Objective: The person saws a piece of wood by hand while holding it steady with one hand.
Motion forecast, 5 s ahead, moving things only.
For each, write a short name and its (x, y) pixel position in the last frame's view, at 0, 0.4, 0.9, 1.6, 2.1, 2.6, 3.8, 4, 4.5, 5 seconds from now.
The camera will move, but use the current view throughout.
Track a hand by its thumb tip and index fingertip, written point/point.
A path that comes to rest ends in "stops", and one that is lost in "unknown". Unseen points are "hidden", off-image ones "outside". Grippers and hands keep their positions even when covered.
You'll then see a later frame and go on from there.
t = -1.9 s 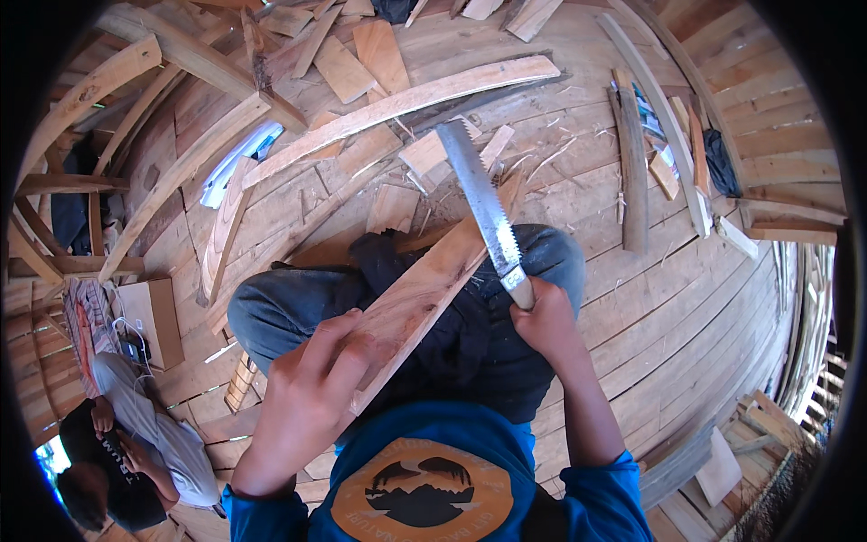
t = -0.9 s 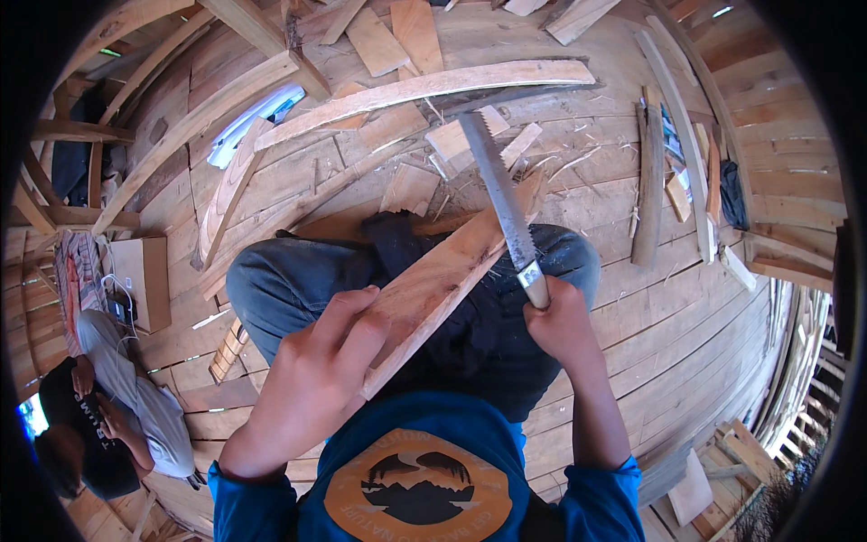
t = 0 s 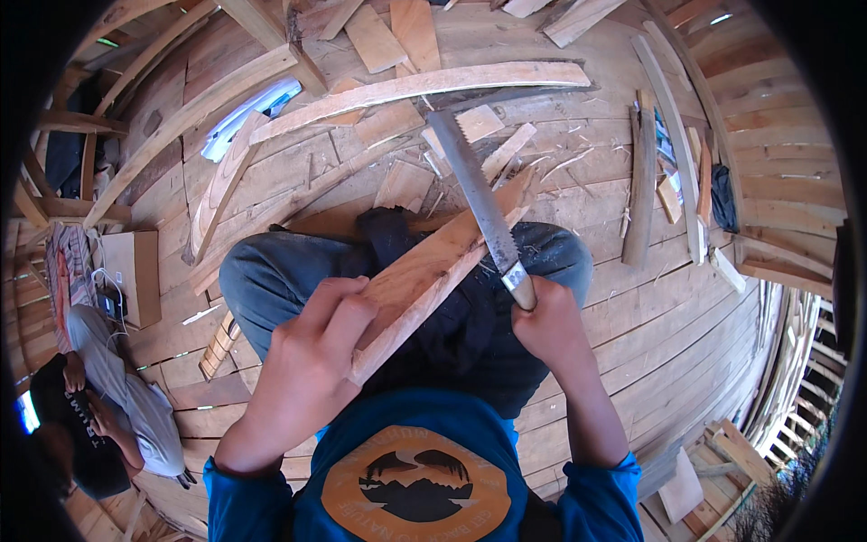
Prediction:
hand saw with wooden handle: (493, 230) (501, 223) (464, 235) (511, 212) (457, 227) (519, 215) (523, 197) (495, 193) (506, 193) (502, 200)
tapered wooden plank: (427, 276) (427, 275) (415, 270) (433, 263) (416, 266) (419, 256) (422, 233) (411, 224) (400, 222) (394, 225)
left hand: (356, 351)/(370, 317) (360, 345)/(369, 314) (352, 340)/(356, 308) (355, 340)/(358, 310) (352, 335)/(351, 305) (345, 333)/(343, 296) (358, 279)/(314, 256) (356, 272)/(296, 248) (349, 273)/(285, 247) (348, 268)/(281, 243)
right hand: (530, 297)/(529, 293) (537, 287)/(538, 285) (510, 298)/(513, 293) (528, 282)/(532, 279) (507, 287)/(511, 283) (538, 285)/(542, 281) (525, 262)/(539, 262) (506, 264)/(521, 262) (516, 259)/(528, 258) (514, 262)/(524, 259)

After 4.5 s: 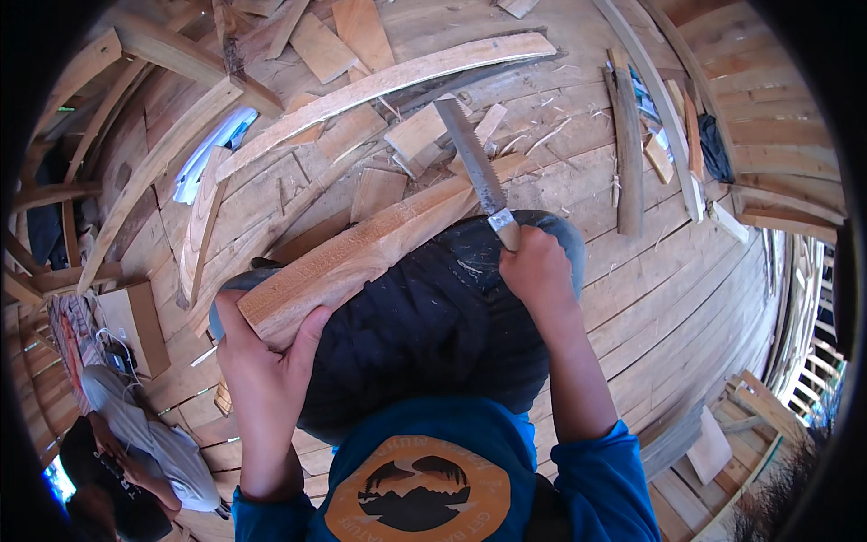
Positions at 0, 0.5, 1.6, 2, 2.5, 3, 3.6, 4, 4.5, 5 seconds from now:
hand saw with wooden handle: (485, 187) (481, 195) (480, 196) (482, 199) (470, 203) stops
left hand: (325, 311)/(258, 296) (323, 306)/(255, 291) (315, 298)/(263, 283) (312, 296)/(261, 283) (306, 304)/(257, 292) (307, 304)/(261, 294) (306, 306)/(260, 294) (307, 305)/(258, 296) stops
right hand: (504, 255)/(518, 251) (503, 258)/(514, 253) (507, 260)/(514, 269) (518, 256)/(526, 250) (512, 256)/(517, 251) (504, 266)/(508, 272) (511, 273)/(513, 276) (508, 272)/(508, 269) (505, 281)/(509, 283) (504, 278)/(506, 280)

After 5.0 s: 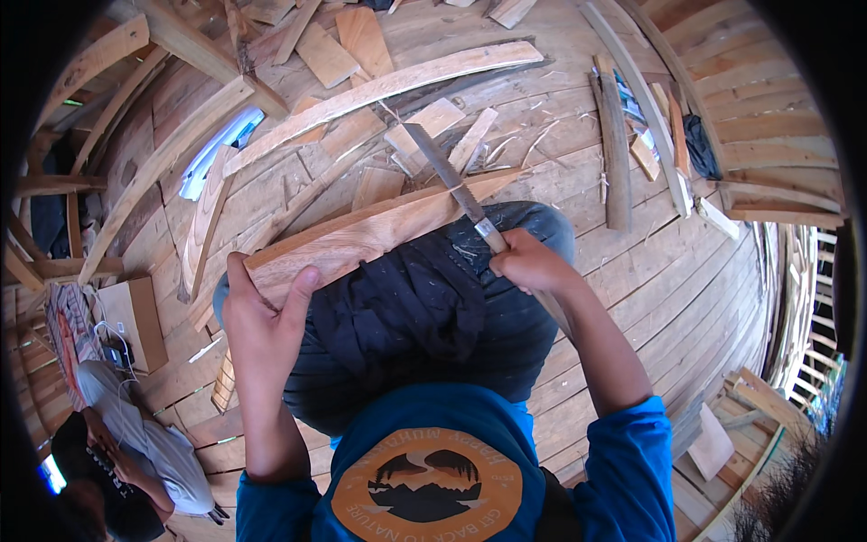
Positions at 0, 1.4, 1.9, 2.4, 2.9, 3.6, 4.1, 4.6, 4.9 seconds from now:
hand saw with wooden handle: (465, 198) (507, 195) (456, 220) (446, 218) (437, 216) (458, 210) (414, 227) stops
tapered wooden plank: (373, 230) (369, 238) (374, 244) (369, 252) (359, 260) (359, 264) (358, 264) (356, 261) (354, 269)
left hand: (313, 268)/(268, 261) (308, 281)/(266, 273) (319, 292)/(268, 280) (316, 293)/(263, 281) (328, 313)/(257, 290) (327, 321)/(260, 299) (327, 322)/(257, 302) (332, 317)/(260, 296) (333, 326)/(262, 305)
right hand: (497, 264)/(499, 267) (507, 242)/(509, 243) (505, 271)/(508, 265) (499, 266)/(503, 257) (493, 268)/(496, 262) (495, 264)/(492, 258) (475, 273)/(481, 266) stops

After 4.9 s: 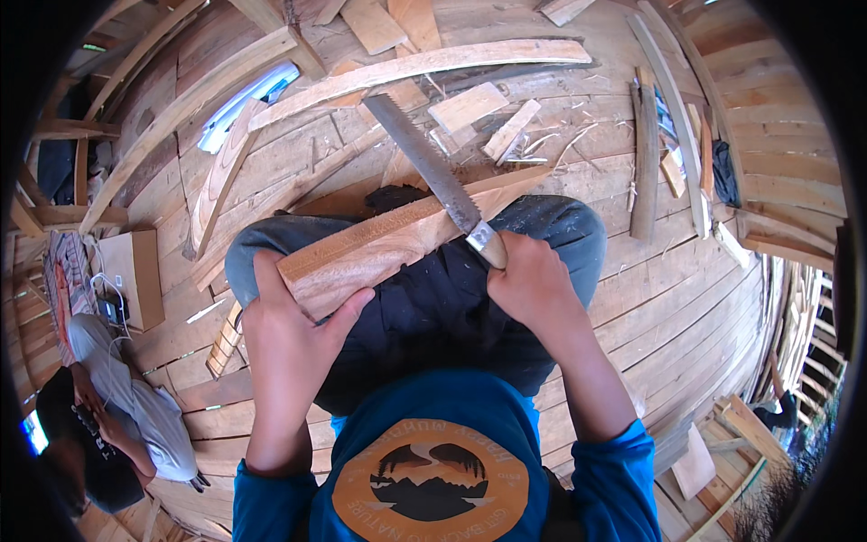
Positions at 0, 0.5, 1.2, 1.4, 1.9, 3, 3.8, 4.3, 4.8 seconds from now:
hand saw with wooden handle: (454, 201) (475, 183) (498, 208) (485, 205) (495, 201) (456, 210) (454, 211) (444, 211) (490, 199)
tapered wooden plank: (400, 236) (404, 234) (411, 250) (406, 243) (411, 244) (402, 244) (403, 249) (400, 251) (409, 250)
left hand: (368, 295)/(291, 263) (374, 292)/(295, 263) (377, 298)/(297, 269) (378, 294)/(293, 262) (378, 301)/(299, 270) (370, 300)/(292, 272) (377, 305)/(298, 273) (380, 301)/(303, 271) (381, 313)/(302, 278)
right hand: (511, 256)/(515, 249) (522, 250)/(526, 241) (530, 262)/(531, 254) (527, 271)/(523, 260) (531, 262)/(536, 252) (500, 283)/(505, 270) (501, 279)/(507, 257) (497, 277)/(504, 261) (524, 272)/(532, 261)

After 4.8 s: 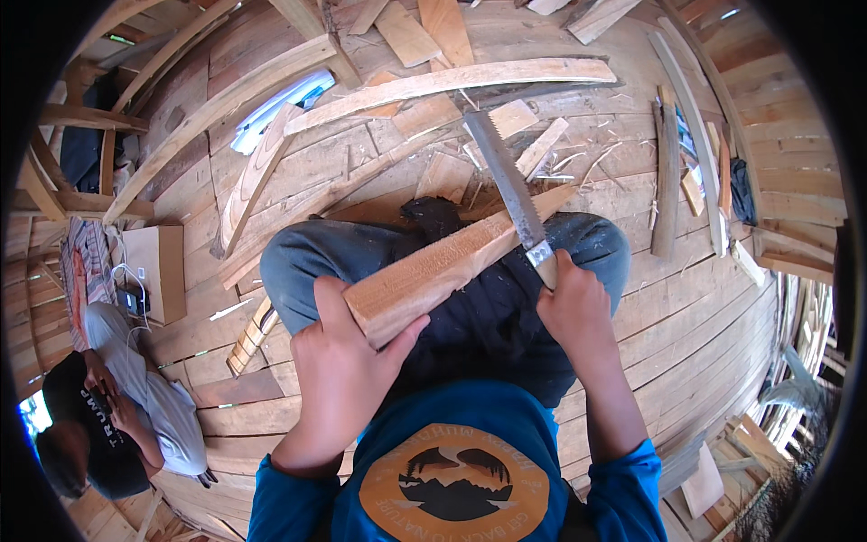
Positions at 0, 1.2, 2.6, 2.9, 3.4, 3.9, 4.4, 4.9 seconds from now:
hand saw with wooden handle: (522, 215) (517, 221) (521, 227) (500, 241) (473, 256) (499, 236) (527, 217) (465, 225)
tapered wooden plank: (451, 262) (443, 258) (435, 252) (427, 250) (431, 247) (432, 253) (434, 254) (440, 256)
left hand: (420, 320)/(346, 283) (416, 313)/(339, 279) (399, 308)/(319, 282) (389, 313)/(310, 275) (392, 299)/(310, 269) (386, 314)/(305, 274) (392, 317)/(310, 278) (397, 311)/(325, 280)
right hand: (552, 287)/(560, 277) (549, 282)/(555, 264) (552, 291)/(557, 276) (532, 317)/(526, 308) (523, 321)/(528, 305) (533, 304)/(541, 291) (544, 275)/(555, 261) (495, 299)/(502, 286)

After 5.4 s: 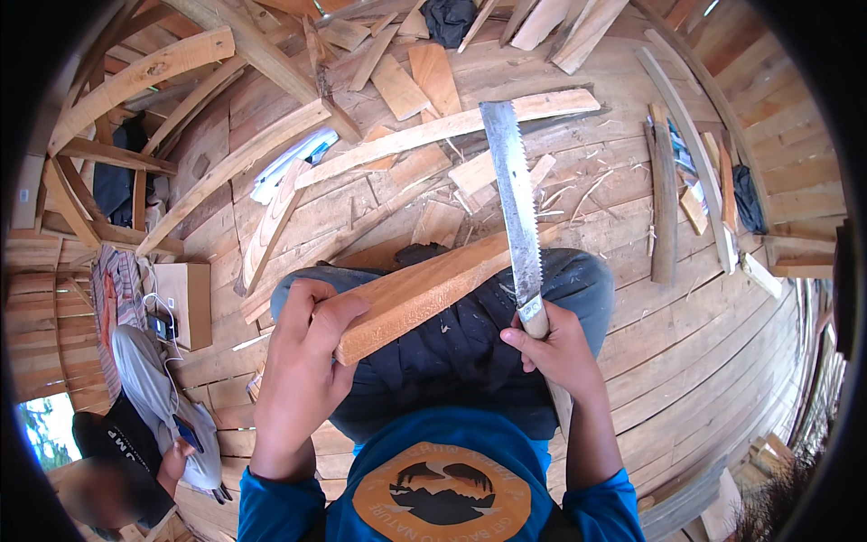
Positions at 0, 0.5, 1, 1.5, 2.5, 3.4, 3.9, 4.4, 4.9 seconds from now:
hand saw with wooden handle: (523, 255) (538, 249) (544, 311) (519, 291) (545, 288) (592, 220) (537, 275) (500, 283) (525, 263)
tapered wooden plank: (428, 286) (479, 304) (512, 311) (501, 323) (545, 305) (533, 283) (538, 296) (522, 299) (531, 310)
left hand: (356, 342)/(354, 306) (465, 387)/(406, 314) (495, 374)/(460, 321) (486, 378)/(450, 334) (519, 377)/(509, 330) (535, 365)/(519, 313) (523, 383)/(500, 339) (510, 387)/(492, 339) (528, 385)/(499, 346)
right hand: (502, 337)/(515, 322) (519, 338)/(526, 313) (556, 344)/(566, 319) (576, 360)/(576, 340) (566, 335)/(572, 338) (639, 269)/(648, 284) (572, 326)/(581, 337) (572, 329)/(573, 332) (586, 308)/(590, 307)

